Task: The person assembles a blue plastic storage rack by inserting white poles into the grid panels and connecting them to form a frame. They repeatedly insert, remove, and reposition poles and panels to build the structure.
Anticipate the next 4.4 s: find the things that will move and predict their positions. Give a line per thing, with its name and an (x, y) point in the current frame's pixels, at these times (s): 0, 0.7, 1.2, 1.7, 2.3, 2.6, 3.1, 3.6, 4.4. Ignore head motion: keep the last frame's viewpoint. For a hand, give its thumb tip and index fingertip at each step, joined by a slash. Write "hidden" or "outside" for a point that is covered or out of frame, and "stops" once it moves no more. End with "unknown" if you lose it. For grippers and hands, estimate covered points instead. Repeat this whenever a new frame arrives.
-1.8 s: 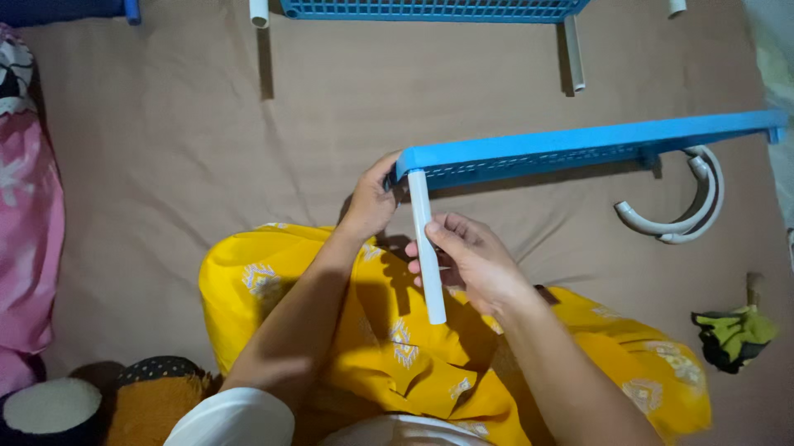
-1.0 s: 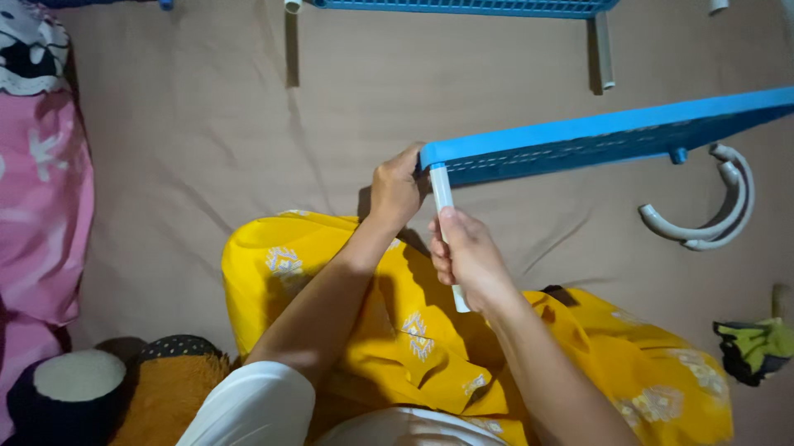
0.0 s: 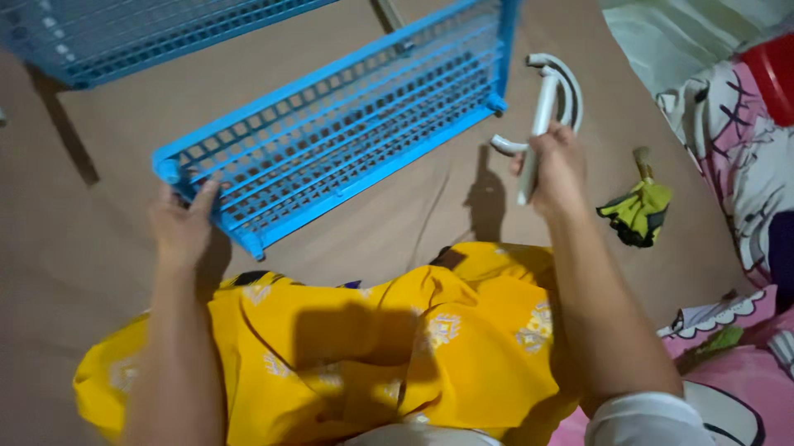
blue plastic grid panel: (347, 130) (359, 128) (432, 162) (401, 154) outside outside outside (470, 77) (641, 75)
straight white pole: (537, 136) (541, 123) hidden hidden hidden (461, 160) (461, 160) (461, 140) (462, 107)
left hand: (212, 186)/(200, 174) (214, 196)/(195, 176) (229, 227)/(225, 210) (170, 262)/(142, 232) outside outside outside/(6, 423) (259, 152)/(259, 123) (462, 118)/(448, 104)
right hand: (535, 138)/(536, 129) (537, 137)/(536, 131) (505, 133)/(473, 127) (472, 178)/(464, 144) outside outside outside (741, 55)/(725, 51) (673, 167)/(639, 161)

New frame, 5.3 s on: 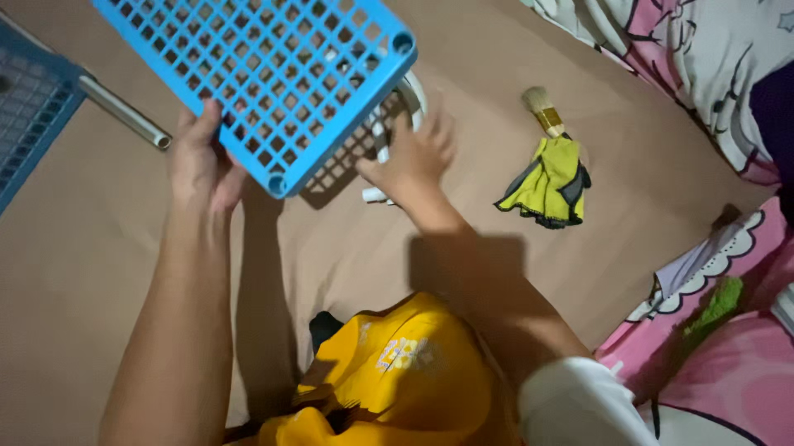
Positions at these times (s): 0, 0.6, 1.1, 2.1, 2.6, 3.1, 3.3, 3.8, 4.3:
blue plastic grid panel: (254, 50) (375, 37) (427, 26) (431, 32) (423, 35) (436, 47) (421, 71) stops
straight white pole: (381, 146) (531, 118) (531, 119) (523, 144) stops
straight white pole: (65, 50) (65, 50) (65, 50) (65, 50) (65, 50) (65, 50) (65, 50) (65, 50) (69, 109)
straight white pole: (124, 111) (124, 111) (124, 111) (124, 111) (124, 111) (124, 111) (124, 111) (124, 111) (143, 187)
blue rack frame with white poles: (27, 111) (27, 111) (27, 111) (27, 111) (27, 111) (27, 111) (27, 111) (27, 111) outside
pair of curved white handles: (414, 105) (541, 84) (553, 89) (549, 114) stops
yellow-green and black cloth: (547, 183) (588, 168) (576, 194) stops
left hand: (214, 104)/(214, 84) (341, 129)/(340, 110) (356, 110)/(332, 95) (355, 167)/(355, 147) (361, 184)/(357, 163) (262, 202)/(266, 192) (136, 254)/(143, 241) outside outside
right hand: (368, 167)/(399, 106) (516, 138)/(532, 104) (512, 128)/(547, 99) (416, 188)/(448, 141) (414, 166)/(438, 128) (406, 151)/(430, 113) (333, 166)/(342, 138) (192, 23)/(202, 35) (193, 105)/(191, 107)

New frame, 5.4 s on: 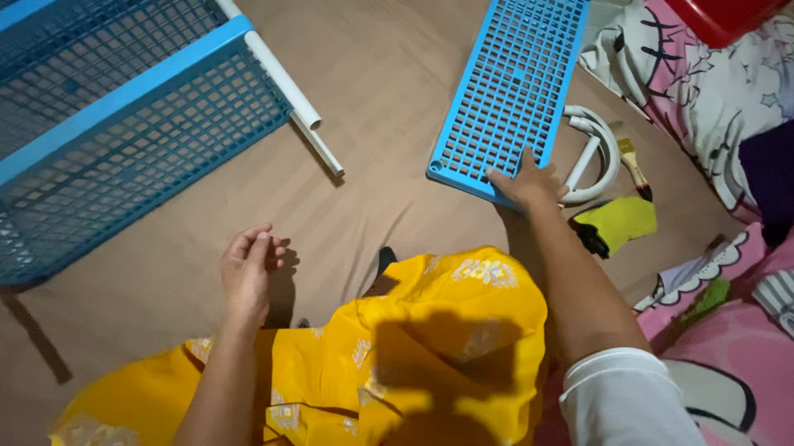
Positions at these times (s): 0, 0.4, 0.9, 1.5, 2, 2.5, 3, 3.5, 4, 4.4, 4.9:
blue plastic grid panel: (519, 74) (512, 70) (502, 68) stops
straight white pole: (283, 81) (283, 81) (287, 89) (286, 110) (309, 154) (333, 150) (343, 149) (345, 149) (343, 148) (368, 145) (319, 165)
straight white pole: (318, 145) (318, 145) (313, 156) (329, 178) (358, 199) stops
blue rack frame with white poles: (118, 111) (118, 111) (34, 97) (45, 112) (71, 139) (87, 144) (86, 128) (85, 127) (78, 124) (82, 126) (85, 122)
left hand: (264, 235)/(271, 228) (279, 219)/(286, 212) (178, 114)/(130, 76) (242, 126)/(217, 110) (247, 149)/(221, 132) (265, 150)/(235, 131) (309, 143)/(271, 138) (306, 142)/(270, 141) (304, 140)/(269, 140) (305, 139)/(266, 138) (295, 130)/(277, 120)
right hand: (488, 176)/(531, 148) (484, 180)/(527, 147) (349, 100)/(344, 112) (332, 124)/(342, 134) (358, 160)/(346, 168) (364, 159)/(358, 164) (355, 157)/(372, 166) (358, 158)/(365, 175) (368, 157)/(359, 179) (389, 156)/(371, 161) (340, 190)/(334, 176)

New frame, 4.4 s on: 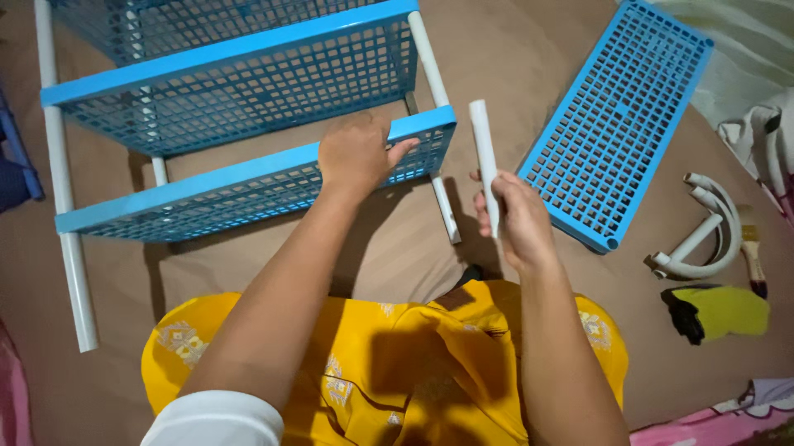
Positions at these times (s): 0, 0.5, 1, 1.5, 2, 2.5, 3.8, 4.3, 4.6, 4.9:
straight white pole: (693, 239) (693, 239) (693, 239) (693, 239) (693, 239) (704, 223) (681, 231) (709, 242) stops
straight white pole: (486, 167) (426, 172) (554, 132) (691, 201) (680, 215) (651, 228) (651, 228) (672, 232) (669, 232) (663, 228)
blue rack frame with white poles: (242, 97) (250, 95) (287, 104) (329, 100) (324, 96) (326, 96) (432, 156) stops
pair of curved white handles: (728, 225) (728, 225) (728, 225) (728, 225) (728, 225) (728, 225) (739, 226) (751, 258) (751, 258) (751, 241)
left hand: (418, 145)/(381, 135) (416, 136)/(397, 121) (400, 135)/(373, 130) (372, 138)/(345, 142) (358, 140)/(335, 139) (359, 138)/(328, 148) (631, 281)/(636, 260) (670, 304)/(673, 272) (638, 298)/(662, 262) (629, 270)/(642, 236)
right hand: (495, 179)/(473, 179) (435, 199)/(430, 184) (542, 162)/(537, 157) (671, 213)/(673, 222) (667, 243)/(690, 236) (675, 237)/(695, 246) (728, 256)/(757, 260) (750, 293)/(778, 291) (722, 294)/(762, 296) (738, 280)/(768, 273)

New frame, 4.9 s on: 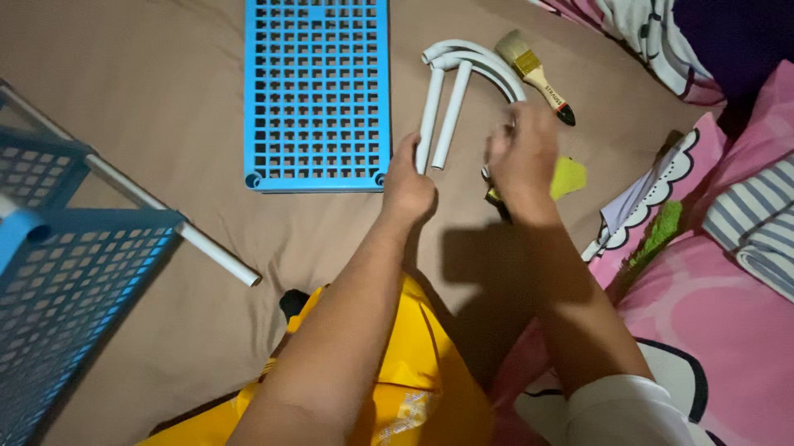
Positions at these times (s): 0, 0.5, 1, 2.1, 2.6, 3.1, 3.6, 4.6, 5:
straight white pole: (452, 114) (431, 109) (440, 106) (459, 111) (439, 118) stops
straight white pole: (429, 120) (416, 119) (413, 110) (436, 112) (429, 115) stops
straight white pole: (220, 254) (220, 254) (220, 254) (220, 254) (220, 254) (220, 254) (207, 214) (169, 242) (170, 252)
blue rack frame with white poles: (56, 254) (56, 254) (56, 254) (56, 254) (56, 254) (56, 254) (56, 254) outside outside
left hand: (424, 178)/(416, 140) (413, 174)/(408, 152) (400, 163)/(402, 146) (316, 178)/(328, 178) (331, 189)/(347, 191) (174, 268)/(174, 260) (160, 259)/(184, 253) (101, 257)/(118, 239) (101, 256)/(118, 239)
right hand: (495, 134)/(509, 113) (417, 171)/(420, 134) (423, 167)/(425, 132) (429, 169)/(426, 154) (370, 175)/(386, 140) (253, 168)/(266, 152) (241, 220)/(253, 204) (200, 223)/(219, 247) (198, 222)/(210, 247)

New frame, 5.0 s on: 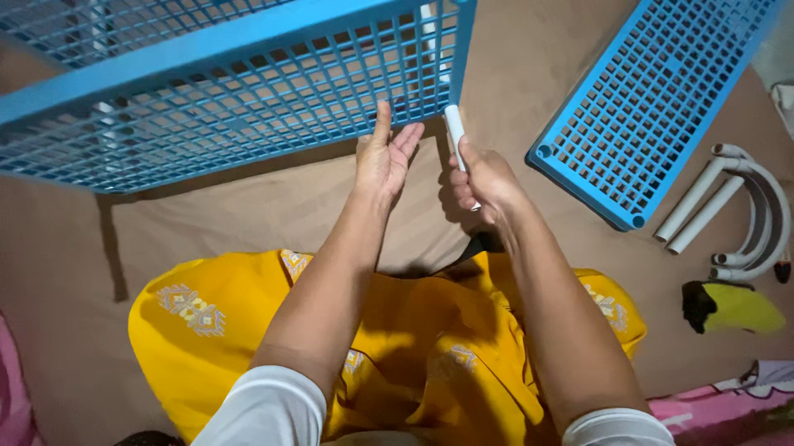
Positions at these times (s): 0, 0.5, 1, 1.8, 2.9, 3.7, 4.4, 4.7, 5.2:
blue plastic grid panel: (671, 67) (671, 67) (671, 67) (671, 67) (671, 67) (671, 67) (700, 47) (702, 51) (729, 82)
straight white pole: (463, 155) (460, 154) (461, 147) (462, 148) (717, 181) (709, 183) (723, 187) stops
blue rack frame with white poles: (236, 62) (227, 39) (240, 40) (236, 47) (239, 28) stops
left hand: (383, 108)/(385, 101) (387, 107)/(391, 101) (391, 105)/(395, 102) (388, 103)/(393, 96) (538, 153)/(536, 159) (619, 200)/(617, 193) (540, 145)/(538, 121) (542, 150)/(539, 130) (323, 147)/(310, 121)
right hand: (466, 140)/(454, 166) (466, 140)/(456, 166) (464, 140)/(461, 166) (462, 150)/(463, 179) (686, 193)/(713, 192) (679, 198)/(696, 205) (648, 184)/(663, 182) (645, 183)/(674, 180) (579, 127)/(602, 105)

